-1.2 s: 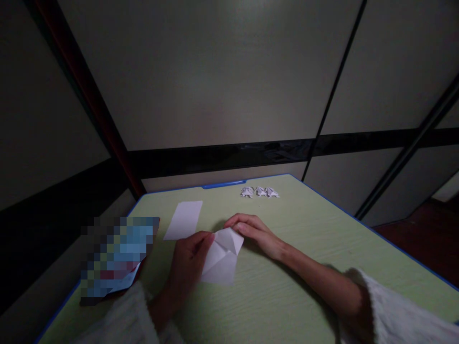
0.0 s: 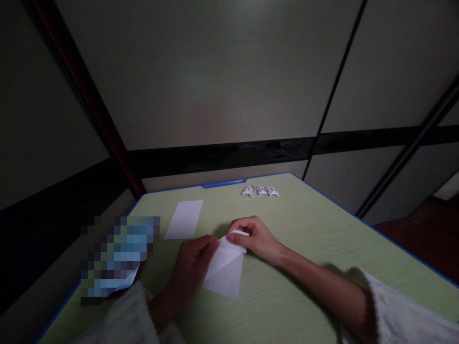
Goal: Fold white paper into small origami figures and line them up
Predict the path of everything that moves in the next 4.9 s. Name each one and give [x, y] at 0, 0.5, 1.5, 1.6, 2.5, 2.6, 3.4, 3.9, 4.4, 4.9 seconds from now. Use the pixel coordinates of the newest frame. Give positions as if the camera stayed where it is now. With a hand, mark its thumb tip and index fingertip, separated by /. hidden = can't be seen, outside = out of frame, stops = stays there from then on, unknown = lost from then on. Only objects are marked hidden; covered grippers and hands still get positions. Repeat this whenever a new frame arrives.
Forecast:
creased white origami paper: [226, 267] [227, 270] [227, 276] [227, 276] [224, 283] [224, 280] [222, 268] [222, 274] [230, 282] [223, 267]
left hand: [220, 241]/[219, 257] [222, 244]/[215, 264] [228, 245]/[222, 262] [229, 246]/[226, 261] [229, 247]/[225, 263] [230, 247]/[225, 262] [223, 240]/[214, 256] [228, 243]/[214, 257] [231, 250]/[216, 262] [221, 237]/[210, 255]
right hand: [225, 239]/[229, 242] [227, 236]/[235, 246] [240, 241]/[220, 240] [239, 248]/[219, 242] [232, 254]/[219, 245] [230, 254]/[220, 245] [227, 232]/[230, 239] [222, 240]/[228, 246] stops

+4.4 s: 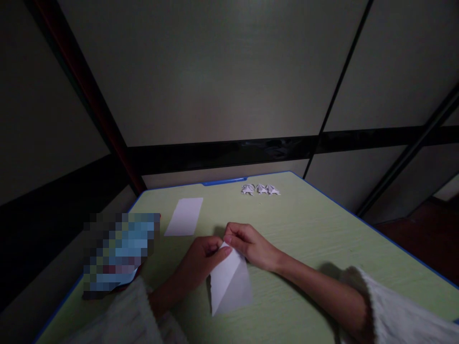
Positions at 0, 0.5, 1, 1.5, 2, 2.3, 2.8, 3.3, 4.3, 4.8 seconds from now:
creased white origami paper: [229, 280] [223, 264] [224, 255] [220, 228] [221, 225] [224, 225] [228, 232] [227, 237] [230, 246] [226, 250]
left hand: [231, 248]/[216, 260] [221, 236]/[211, 253] [218, 233]/[213, 243] [212, 230]/[202, 239] [225, 241]/[223, 250] [218, 231]/[215, 233] [217, 234]/[223, 235] [222, 235]/[220, 240] [224, 238]/[221, 254] [224, 237]/[220, 250]
right hand: [221, 238]/[230, 247] [222, 236]/[231, 246] [226, 246]/[227, 232] [233, 224]/[231, 217] [225, 239]/[229, 220] [223, 242]/[227, 232] [224, 246]/[225, 235] [224, 243]/[229, 247] [221, 241]/[230, 249] [224, 249]/[226, 255]

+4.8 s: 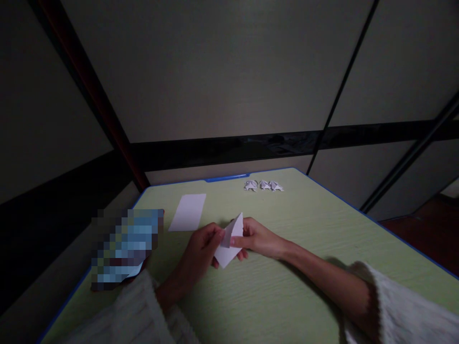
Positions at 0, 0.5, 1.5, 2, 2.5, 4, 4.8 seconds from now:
left hand: [228, 232]/[224, 244] [229, 233]/[222, 242] [225, 238]/[224, 233] stops
right hand: [228, 242]/[230, 249] [224, 241]/[231, 241] [233, 227]/[229, 231] [233, 233]/[226, 237] [233, 231]/[228, 237] [235, 232]/[221, 232] [234, 231]/[222, 233]

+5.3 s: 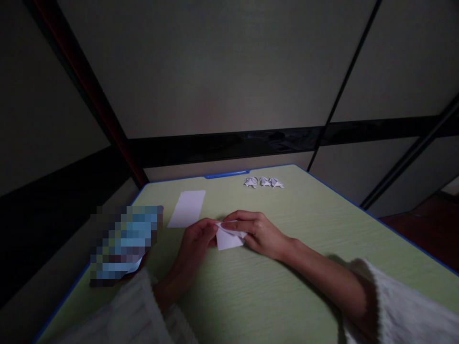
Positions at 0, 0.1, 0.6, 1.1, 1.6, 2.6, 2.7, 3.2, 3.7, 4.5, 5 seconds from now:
creased white origami paper: [229, 237] [230, 237] [228, 236] [226, 236] [228, 237] [234, 243] [235, 245] [227, 233] [232, 246] [232, 250] [227, 238]
left hand: [222, 227]/[223, 228] [222, 226]/[224, 227] [220, 224]/[220, 230] [218, 227]/[223, 229] [218, 227]/[221, 233] [229, 235]/[227, 250] [231, 237]/[229, 251] [221, 225]/[222, 241] [228, 232]/[224, 250] [227, 242]/[226, 250] [222, 229]/[223, 239]
right hand: [240, 232]/[218, 228] [240, 233]/[218, 228] [240, 238]/[217, 224] [227, 230]/[231, 228] [230, 227]/[234, 231] [232, 229]/[237, 231] [233, 230]/[238, 232] [238, 212]/[235, 217] [236, 236]/[237, 232] [229, 230]/[242, 243] [228, 225]/[244, 240]

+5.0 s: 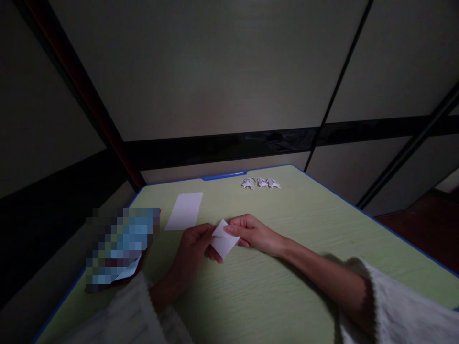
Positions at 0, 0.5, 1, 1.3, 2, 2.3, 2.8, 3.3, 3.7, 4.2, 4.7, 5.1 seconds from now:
creased white origami paper: [224, 240] [219, 232] [225, 241] [224, 242] [222, 245] [222, 250] [219, 243] [221, 241] [223, 243] [226, 231] [219, 233] [223, 240]
right hand: [225, 227]/[242, 241] [224, 227]/[234, 236] [224, 232]/[233, 239] [223, 236]/[231, 240] [222, 239]/[233, 247] [222, 246]/[233, 250] [221, 243]/[229, 251] [222, 236]/[231, 250] [223, 230]/[231, 244] [226, 222]/[241, 236] [228, 232]/[225, 222] [228, 239]/[226, 240]

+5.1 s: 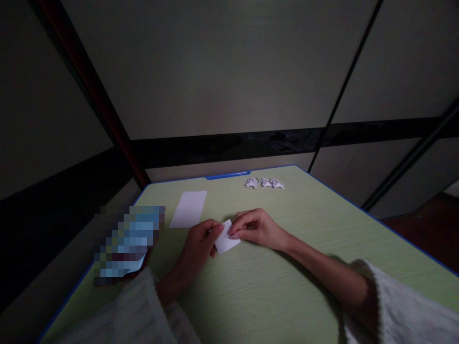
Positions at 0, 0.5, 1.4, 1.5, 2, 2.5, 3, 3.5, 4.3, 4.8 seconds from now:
creased white origami paper: [227, 238] [229, 238] [228, 239] [227, 238] [225, 239] [224, 239] [225, 238] [227, 242] [234, 251] [222, 228]
left hand: [225, 226]/[223, 238] [230, 231]/[227, 239] [231, 235]/[229, 244] [231, 234]/[229, 244] [228, 231]/[228, 243] [229, 231]/[226, 244] [228, 230]/[227, 243] [231, 234]/[228, 246] [237, 243]/[232, 248] [224, 226]/[220, 235]
right hand: [232, 237]/[230, 238] [231, 232]/[233, 233] [227, 224]/[231, 229] [227, 223]/[231, 229] [227, 223]/[233, 230] [227, 223]/[233, 230] [227, 225]/[233, 236] [226, 227]/[237, 237] [224, 234]/[239, 243] [225, 232]/[234, 233]

